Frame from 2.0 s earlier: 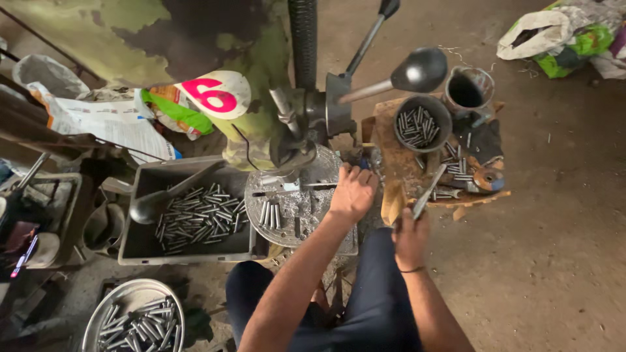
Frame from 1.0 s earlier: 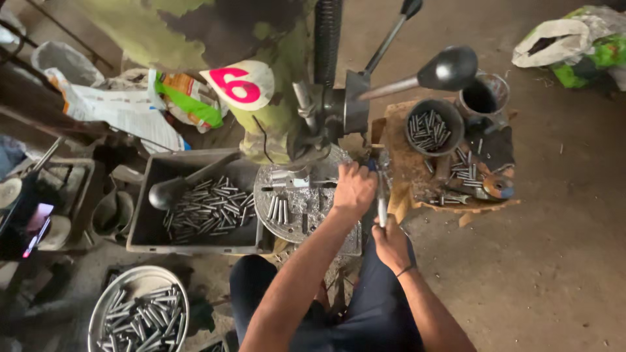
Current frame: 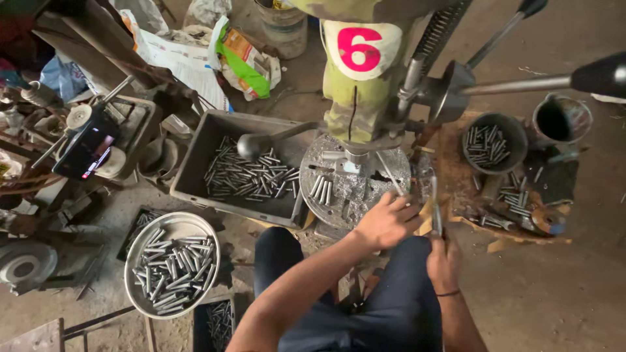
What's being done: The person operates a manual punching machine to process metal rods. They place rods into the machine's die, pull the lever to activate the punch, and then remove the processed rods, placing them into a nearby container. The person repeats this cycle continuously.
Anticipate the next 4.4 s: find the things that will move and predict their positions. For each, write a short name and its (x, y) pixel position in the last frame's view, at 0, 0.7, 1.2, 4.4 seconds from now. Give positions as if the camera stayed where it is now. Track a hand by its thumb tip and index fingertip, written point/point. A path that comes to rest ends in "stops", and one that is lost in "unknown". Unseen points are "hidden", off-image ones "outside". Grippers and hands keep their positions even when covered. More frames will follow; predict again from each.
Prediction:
thick tapered steel striking bar: (435, 207) (378, 199) stops
long thin steel push rod: (390, 174) (369, 198) stops
three-spoke machine lever with black knobs: (460, 91) (460, 91) (460, 91) (505, 99)
left hand: (410, 231)/(418, 219) (332, 213)/(332, 206) (318, 192)/(307, 194) (352, 185)/(336, 166)
right hand: (437, 233)/(436, 226) (397, 222)/(405, 208) (408, 250)/(412, 241) outside

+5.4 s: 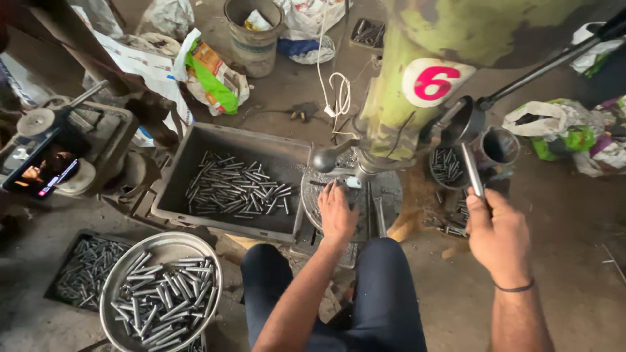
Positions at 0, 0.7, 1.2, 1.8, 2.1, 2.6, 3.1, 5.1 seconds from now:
left hand: (354, 205)/(343, 189) (345, 206)/(336, 189) (344, 207)/(335, 191) (345, 208)/(336, 195) (347, 209)/(339, 196) (349, 209)/(341, 197) (350, 209)/(342, 198) (307, 233)/(296, 219)
right hand: (470, 200)/(469, 195) (455, 201)/(458, 193) (453, 201)/(456, 195) (447, 203)/(455, 195) (447, 203)/(455, 194) (450, 203)/(457, 192) (450, 199)/(456, 188) unknown

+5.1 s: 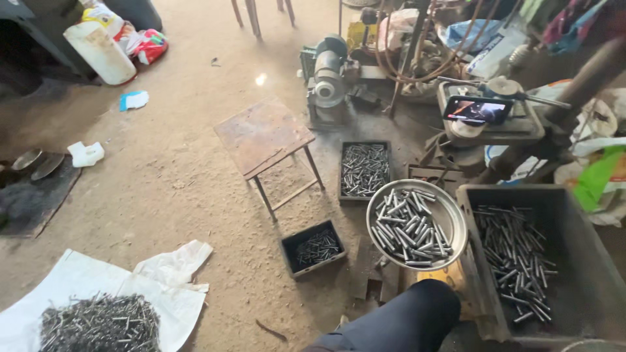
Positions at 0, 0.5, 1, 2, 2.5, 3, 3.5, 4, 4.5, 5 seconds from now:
short steel rod: hidden hidden hidden outside outside outside outside outside (557, 345) outside
left hand: outside/(511, 336) (501, 341)/(504, 327) outside outside outside outside outside outside outside/(556, 346) outside

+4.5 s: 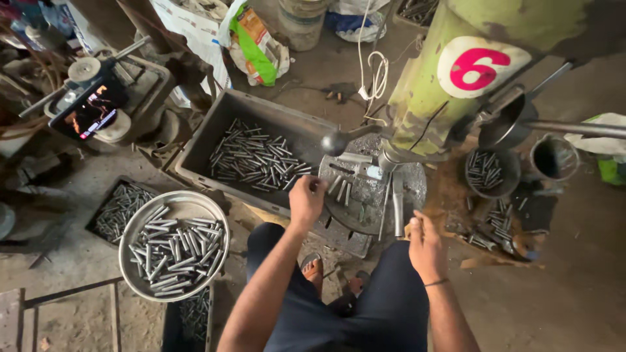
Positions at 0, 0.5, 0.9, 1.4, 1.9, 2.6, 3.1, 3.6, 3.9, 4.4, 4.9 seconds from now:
short steel rod: (318, 186) (348, 173) (351, 169) hidden hidden hidden hidden hidden hidden hidden hidden
left hand: (329, 185)/(321, 183) (340, 176)/(342, 172) (346, 178)/(353, 158) (350, 155)/(351, 152) (326, 166)/(334, 156) (339, 158)/(346, 147) (352, 175)/(353, 159) (371, 200)/(357, 165) (370, 201)/(358, 166) (332, 218)/(325, 193) (227, 233)/(218, 223)
right hand: (414, 222)/(416, 213) (420, 237)/(425, 230) (425, 239)/(429, 234) (429, 239)/(431, 234) (440, 253)/(443, 248) (567, 207)/(567, 203) (613, 163)/(603, 161) (507, 216)/(510, 215) (507, 222)/(508, 219) (503, 219)/(500, 214) (497, 219)/(493, 213)

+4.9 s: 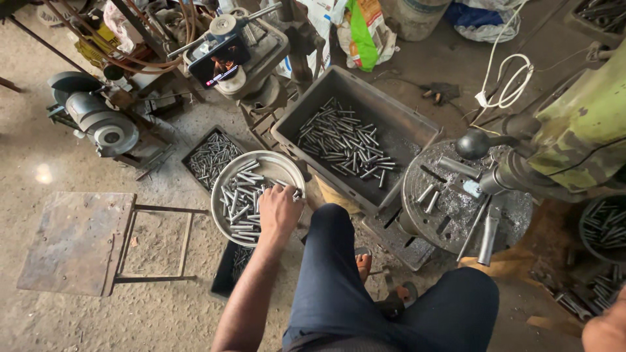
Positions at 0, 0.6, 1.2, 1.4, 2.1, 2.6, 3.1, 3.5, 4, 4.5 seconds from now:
handful of short steel rods: (284, 192) (286, 189) (289, 187) (286, 186) (284, 181) (395, 181) (414, 190) (419, 188) (422, 191) hidden
left hand: (301, 201)/(295, 191) (299, 197)/(297, 193) (294, 194)/(294, 190) (296, 193)/(295, 187) (293, 190)/(292, 185) (395, 196)/(401, 188) (405, 209)/(414, 198) (409, 209)/(418, 196) (419, 216)/(424, 202) (433, 179)/(441, 156)
right hand: (615, 284)/(610, 276) (617, 287)/(611, 275) (616, 298)/(615, 286) (615, 303)/(614, 288) (608, 287)/(611, 278) (608, 279)/(610, 272) (605, 277)/(608, 270) (605, 273)/(609, 268) (600, 271)/(610, 264) (598, 267)/(608, 260)

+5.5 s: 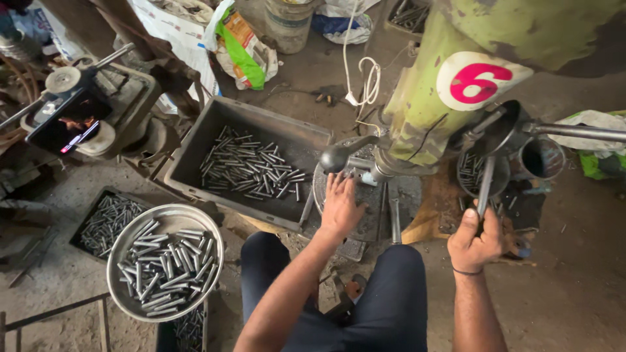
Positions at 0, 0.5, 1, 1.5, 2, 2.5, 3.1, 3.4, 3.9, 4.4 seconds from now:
thick tapered steel striking bar: (394, 213) (394, 213) (394, 213) (451, 231) (486, 235) (436, 232) (417, 229) (443, 235) (399, 206) (396, 207)
long thin steel push rod: (380, 212) (380, 212) (383, 198) (386, 204) (390, 194) (383, 190) (370, 186) (386, 192) (380, 201) (379, 211)
left hand: (365, 206)/(356, 177) (365, 204)/(358, 185) (372, 247)/(381, 232) (403, 257)/(422, 253) (427, 234)/(446, 215) (428, 210)/(427, 203) (419, 204)/(418, 201) (440, 218)/(442, 211) (370, 247)/(382, 235) (310, 186)/(305, 183)
right hand: (471, 209)/(478, 201) (470, 205)/(472, 201) (401, 232)/(409, 228) (438, 250)/(429, 242) (457, 252)/(459, 251) (429, 245)/(419, 244) (409, 240)/(413, 236) (423, 241)/(424, 240) (395, 228)/(405, 210) (415, 234)/(413, 228)

